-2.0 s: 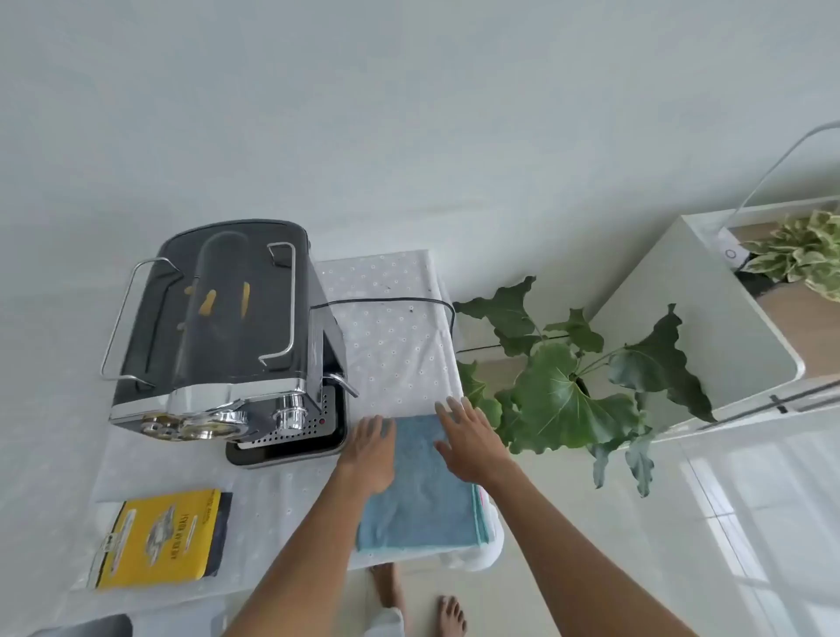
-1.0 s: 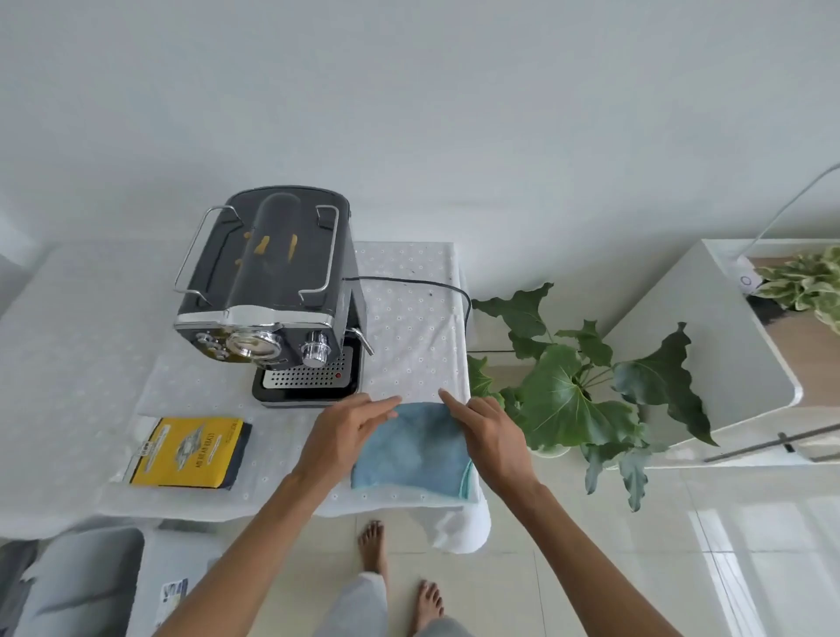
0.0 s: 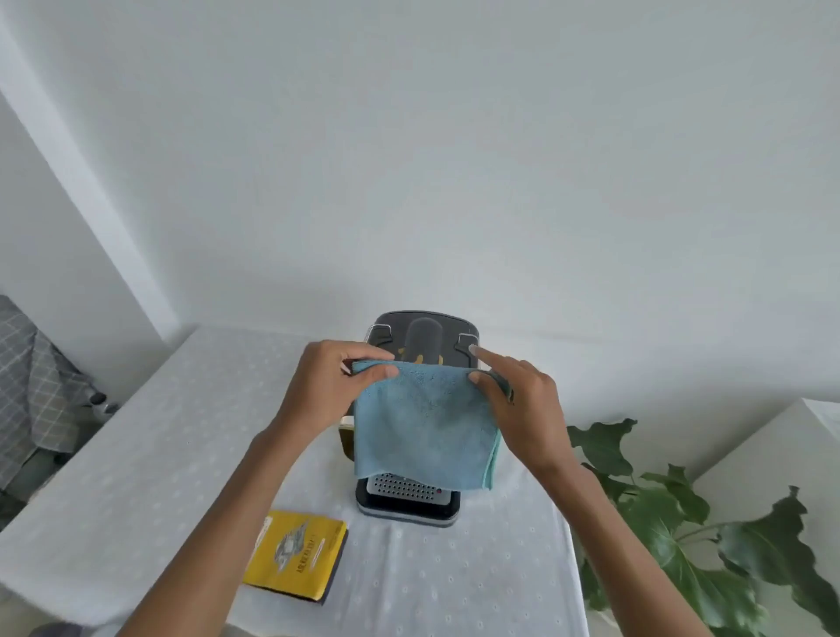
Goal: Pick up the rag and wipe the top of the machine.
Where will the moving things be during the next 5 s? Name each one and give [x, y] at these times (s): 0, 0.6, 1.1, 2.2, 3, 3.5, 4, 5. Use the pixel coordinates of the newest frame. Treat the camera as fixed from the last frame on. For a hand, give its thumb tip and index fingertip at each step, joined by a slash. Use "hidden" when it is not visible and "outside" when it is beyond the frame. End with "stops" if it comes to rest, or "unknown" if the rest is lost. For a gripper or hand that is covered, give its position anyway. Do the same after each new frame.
blue-green rag: [427, 424] [411, 369] [416, 367] [422, 371] [414, 378] [416, 370] stops
left hand: [394, 370]/[392, 356] [383, 309]/[381, 292] [363, 326]/[372, 312] [364, 329]/[372, 311] [364, 332]/[374, 314] [361, 335]/[375, 324] [349, 344]/[375, 334] [347, 344]/[374, 334]
right hand: [477, 373]/[473, 345] [442, 318]/[451, 295] [380, 354]/[401, 328] [385, 352]/[407, 323] [375, 364]/[377, 334] [371, 351]/[376, 330] [366, 362]/[373, 337] [366, 359]/[375, 339]

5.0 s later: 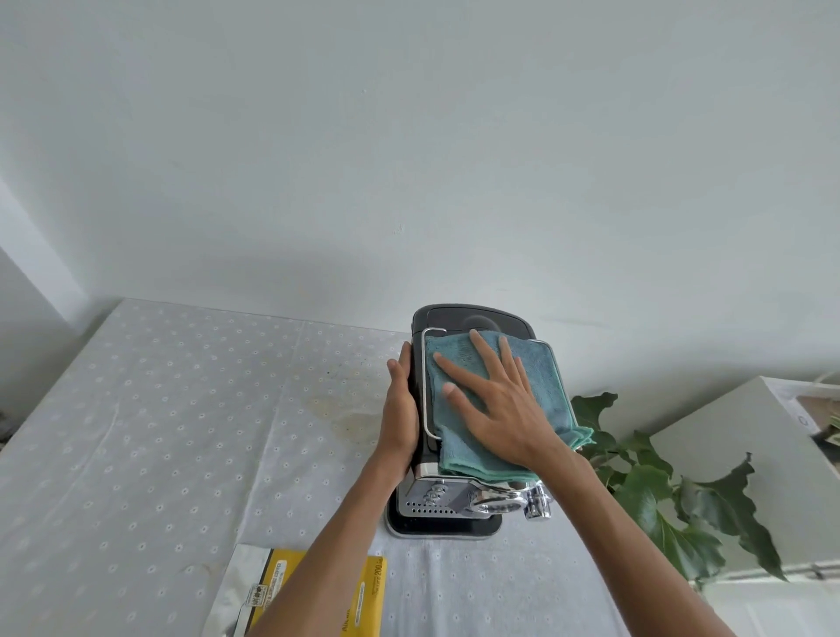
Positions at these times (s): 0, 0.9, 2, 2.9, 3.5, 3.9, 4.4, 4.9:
blue-green rag: [499, 403] [502, 398] [510, 396] [507, 404] [509, 392] [501, 381] [493, 366] [496, 360]
left hand: [396, 358]/[422, 340] [407, 346]/[424, 338] [423, 338]/[413, 332] stops
right hand: [444, 387]/[434, 352] [444, 380]/[446, 337] [464, 371]/[486, 325] [476, 370]/[518, 343] [461, 372]/[488, 325] [456, 354]/[463, 315] [460, 335]/[441, 309] [470, 326]/[480, 300]

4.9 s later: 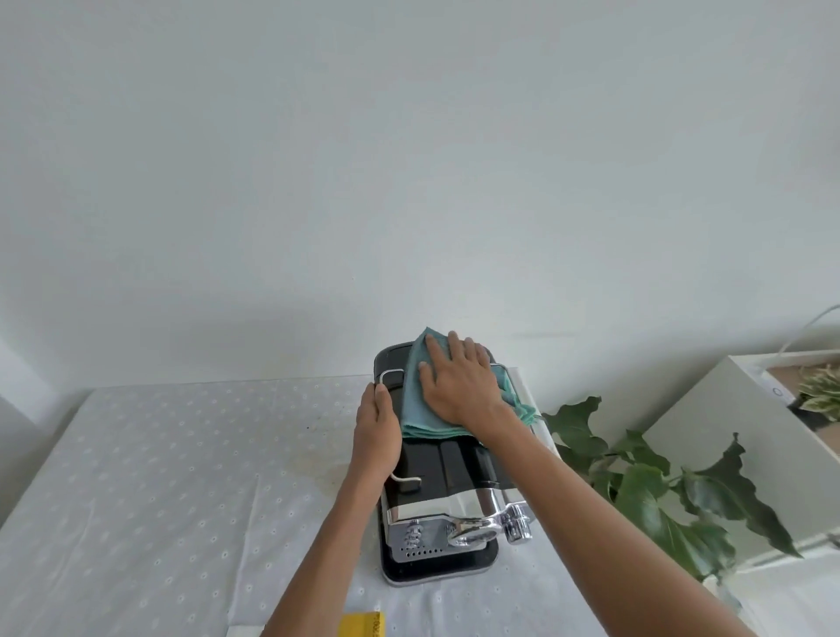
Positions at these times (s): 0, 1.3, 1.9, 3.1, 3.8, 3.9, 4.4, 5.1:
blue-green rag: [457, 390] [467, 419] [469, 421] [463, 436] [467, 443] [466, 438] [465, 420] [463, 434]
left hand: [380, 387]/[375, 378] [377, 383]/[395, 395] [377, 384]/[403, 384] [372, 388]/[397, 390] [380, 384]/[373, 376] [382, 383]/[374, 376] [385, 377]/[386, 381] [379, 386]/[392, 394]
right hand: [425, 363]/[434, 334] [421, 401]/[427, 362] [429, 408]/[432, 367] [411, 427]/[417, 380] [415, 433]/[422, 385] [414, 425]/[422, 380] [412, 404]/[422, 362] [414, 415]/[424, 370]

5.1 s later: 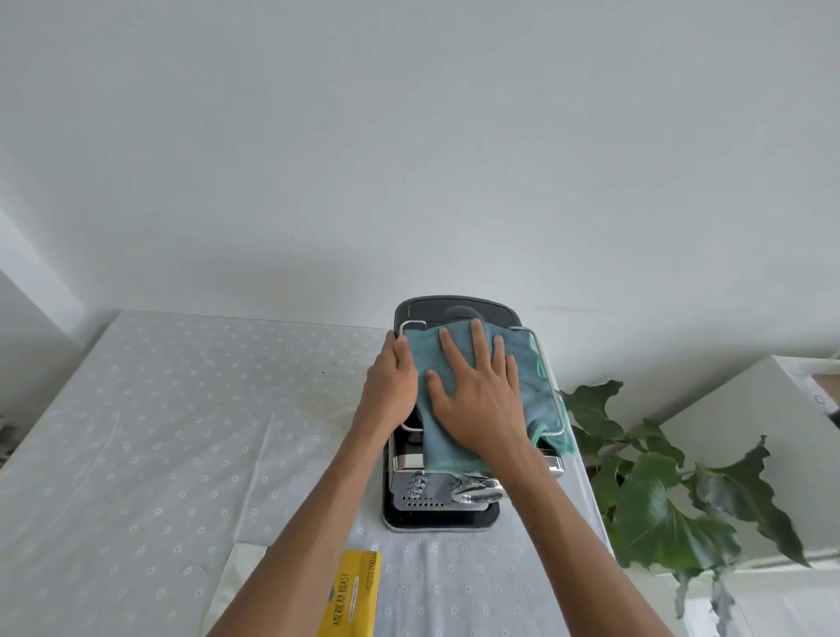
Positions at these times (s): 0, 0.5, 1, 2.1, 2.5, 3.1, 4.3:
right hand: [432, 368]/[447, 325] [439, 366]/[460, 323] [438, 375]/[460, 330] [435, 369]/[457, 325] [435, 369]/[460, 326] [436, 371]/[456, 325] [450, 367]/[479, 327]

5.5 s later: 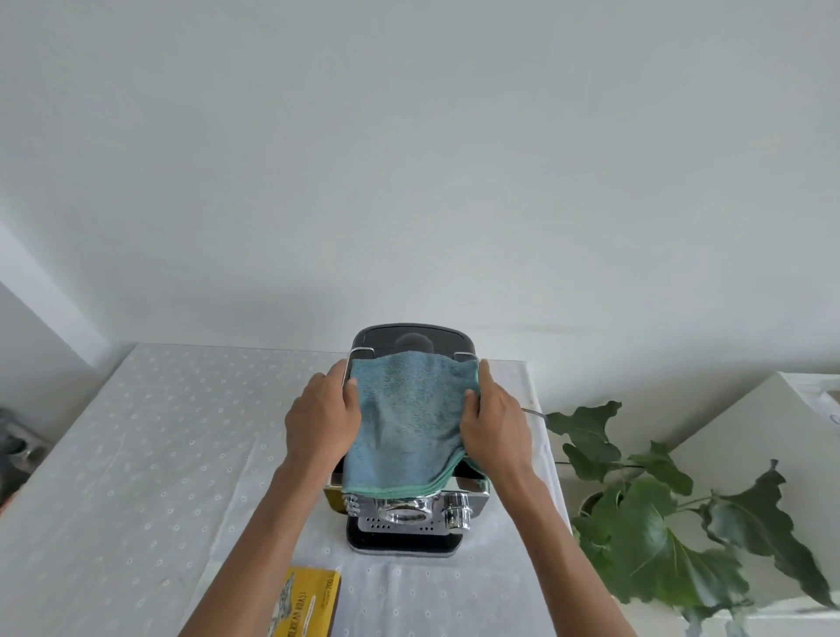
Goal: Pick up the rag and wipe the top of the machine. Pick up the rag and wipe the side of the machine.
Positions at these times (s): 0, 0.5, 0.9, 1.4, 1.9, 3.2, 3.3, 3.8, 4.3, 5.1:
blue-green rag: [409, 422] [409, 422] [402, 393] [393, 379] [392, 384] [516, 364] [551, 385] [541, 429] [561, 383] [650, 416]
black and chrome espresso machine: [409, 439] [411, 435] [409, 411] [412, 410] [418, 417] stops
left hand: [349, 375]/[346, 359] [367, 374]/[356, 352] [410, 339]/[418, 306] [432, 342]/[451, 318] [433, 333]/[459, 331] [482, 292]/[472, 284] [511, 319]/[501, 309] [502, 379]/[502, 372] [522, 332]/[522, 321] [611, 401]/[607, 390]
right hand: [474, 388]/[486, 355] [471, 391]/[483, 353] [456, 415]/[507, 390] [389, 415]/[476, 418] [442, 391]/[465, 386] [610, 328]/[605, 305] [644, 348]/[636, 325] [591, 389]/[583, 380] [619, 333]/[608, 325] [684, 376]/[676, 353]

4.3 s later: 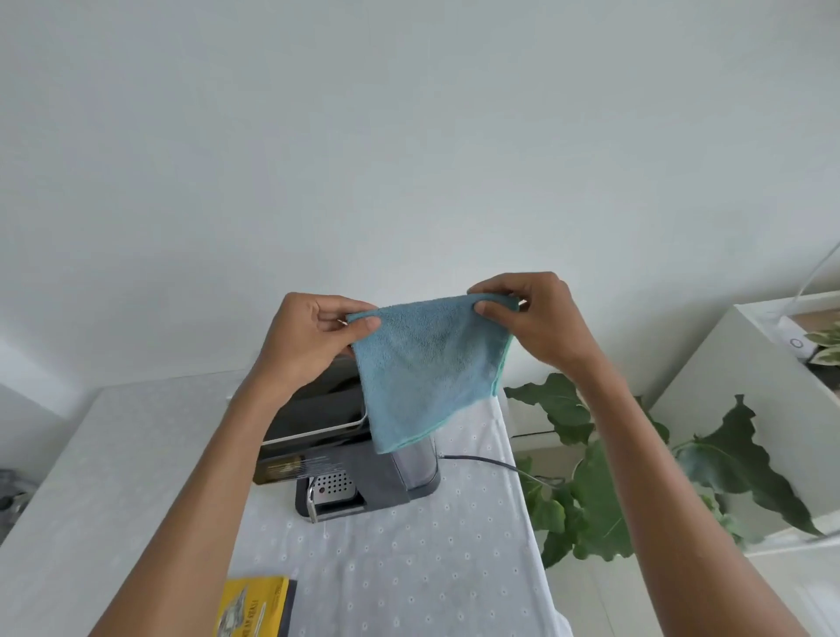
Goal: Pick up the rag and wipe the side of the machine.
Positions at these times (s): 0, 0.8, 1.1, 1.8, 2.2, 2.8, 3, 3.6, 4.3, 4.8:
blue-green rag: [428, 364] [533, 380] [518, 464] [473, 505] [448, 477] [427, 433] [436, 435] [435, 437] [437, 432] [445, 436]
left hand: [375, 322]/[377, 310] [485, 373]/[482, 363] [458, 460]/[453, 445] [420, 494]/[425, 483] [418, 478]/[422, 466] [416, 486]/[413, 461] [422, 483]/[416, 464] [414, 379]/[412, 337] [421, 388]/[419, 335] [422, 388]/[419, 336]
right hand: [484, 304]/[472, 298] [570, 334]/[557, 312] [539, 407]/[526, 387] [503, 452]/[496, 448] [481, 426]/[484, 429] [445, 398]/[455, 374] [442, 401]/[435, 377] [439, 395]/[438, 371] [436, 393]/[427, 372] [436, 394]/[424, 372]

